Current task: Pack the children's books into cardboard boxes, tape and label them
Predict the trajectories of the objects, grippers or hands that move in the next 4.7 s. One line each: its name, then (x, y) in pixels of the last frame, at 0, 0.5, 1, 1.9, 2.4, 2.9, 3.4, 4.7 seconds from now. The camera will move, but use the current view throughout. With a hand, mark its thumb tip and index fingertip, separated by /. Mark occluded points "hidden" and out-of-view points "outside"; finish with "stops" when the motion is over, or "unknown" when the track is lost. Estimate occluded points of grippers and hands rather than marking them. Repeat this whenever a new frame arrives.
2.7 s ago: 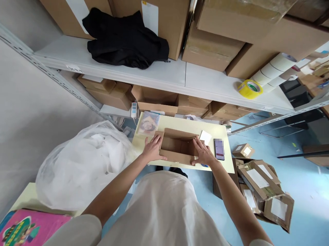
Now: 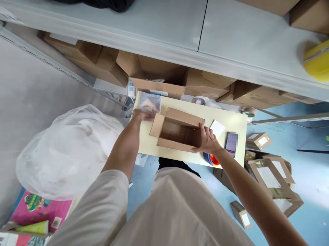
right hand: (192, 148)/(201, 123) (192, 148)/(200, 123) (191, 148)/(200, 123) (191, 150)/(203, 124) (191, 150)/(202, 123) (191, 150)/(202, 123) (208, 143)/(222, 132) (193, 142)/(200, 125)

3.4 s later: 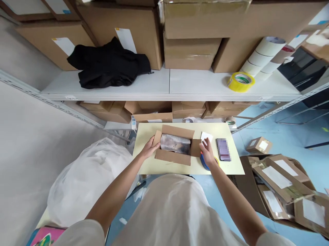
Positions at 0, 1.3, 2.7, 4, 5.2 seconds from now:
blue and orange tape dispenser: (208, 163) (208, 163) (206, 141) (176, 144) (182, 144)
left hand: (160, 144)/(157, 136) (163, 153)/(157, 143) (171, 158)/(170, 148) (159, 145)/(161, 149) unknown
right hand: (196, 147)/(205, 137) (186, 151)/(187, 136) (209, 144)/(210, 147) (178, 138)/(188, 143) (182, 137)/(191, 143)

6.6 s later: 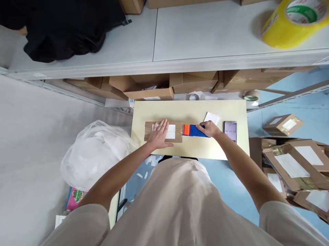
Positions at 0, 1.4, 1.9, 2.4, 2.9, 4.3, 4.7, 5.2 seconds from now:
small brown cardboard box: (163, 133) (165, 131) (163, 132) (163, 134) (158, 132) (174, 118) stops
blue and orange tape dispenser: (195, 131) (208, 143) (210, 145) (209, 146) (209, 146) (201, 134) stops
left hand: (174, 145)/(169, 123) (164, 132)/(155, 121) (148, 134)/(149, 129) (151, 136)/(149, 128) (149, 133)/(146, 123) (195, 120)/(194, 121) (200, 124)/(195, 125) (195, 116)/(195, 122)
right hand: (197, 125)/(202, 132) (209, 152)/(208, 147) (192, 151)/(195, 138) (180, 132)/(181, 128) (175, 136)/(177, 129) (211, 135)/(206, 141) (208, 136)/(204, 142) (207, 137)/(203, 142)

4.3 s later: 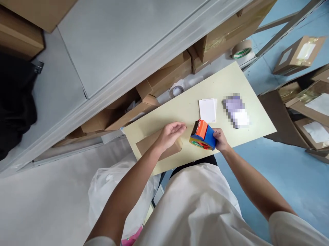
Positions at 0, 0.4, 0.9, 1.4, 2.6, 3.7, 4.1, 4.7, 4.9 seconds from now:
small brown cardboard box: (157, 146) (157, 146) (157, 146) (157, 146) (165, 144) (159, 143) (155, 146) stops
blue and orange tape dispenser: (203, 135) (203, 137) (201, 138) (197, 136) (202, 161) (184, 135) (179, 133) (196, 163) (192, 161)
left hand: (185, 128)/(186, 126) (193, 130)/(189, 132) (182, 124)/(188, 127) (182, 128)/(182, 125) (173, 133)/(173, 127) (158, 128)/(154, 123) (167, 138)/(167, 126) (168, 136)/(166, 126) (163, 133)/(159, 124)
right hand: (213, 133)/(212, 139) (211, 136)/(210, 141) (209, 138)/(209, 143) (206, 136)/(210, 141) (203, 153)/(199, 159) (186, 126)/(183, 131) (181, 126)/(178, 126) (201, 170)/(194, 152) (196, 169)/(192, 150)

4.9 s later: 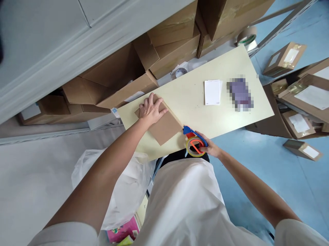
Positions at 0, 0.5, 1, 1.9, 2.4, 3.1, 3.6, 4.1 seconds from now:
small brown cardboard box: (160, 120) (154, 117) (154, 117) (153, 113) (153, 115) (151, 121) stops
blue and orange tape dispenser: (195, 141) (186, 111) (196, 141) (178, 105) (190, 145) (185, 112) (200, 113) (192, 110)
left hand: (166, 110)/(161, 101) (169, 116)/(159, 98) (168, 117)/(159, 99) (165, 112)/(154, 91) (165, 113)/(153, 92) (167, 121)/(152, 107) (174, 121)/(165, 104) (174, 121)/(165, 105)
right hand: (199, 149)/(194, 131) (191, 105)/(185, 103) (201, 136)/(195, 130) (181, 99)/(175, 98) (193, 139)/(188, 133) (186, 109)/(183, 107) (205, 109)/(187, 107) (188, 108)/(182, 114)

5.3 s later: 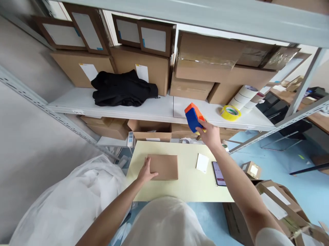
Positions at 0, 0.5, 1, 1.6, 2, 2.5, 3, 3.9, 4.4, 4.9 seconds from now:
small brown cardboard box: (162, 167) (163, 168) (163, 167) (168, 169) (168, 169) (171, 168) stops
blue and orange tape dispenser: (195, 118) (193, 106) stops
right hand: (196, 129)/(194, 123) (186, 111)/(185, 104) (174, 185)/(179, 164) (183, 168)/(184, 176) (181, 169)/(182, 171) (195, 171)/(195, 167) (203, 174)/(200, 169) (206, 172)/(202, 174) (204, 169)/(207, 162) (203, 162)/(202, 164)

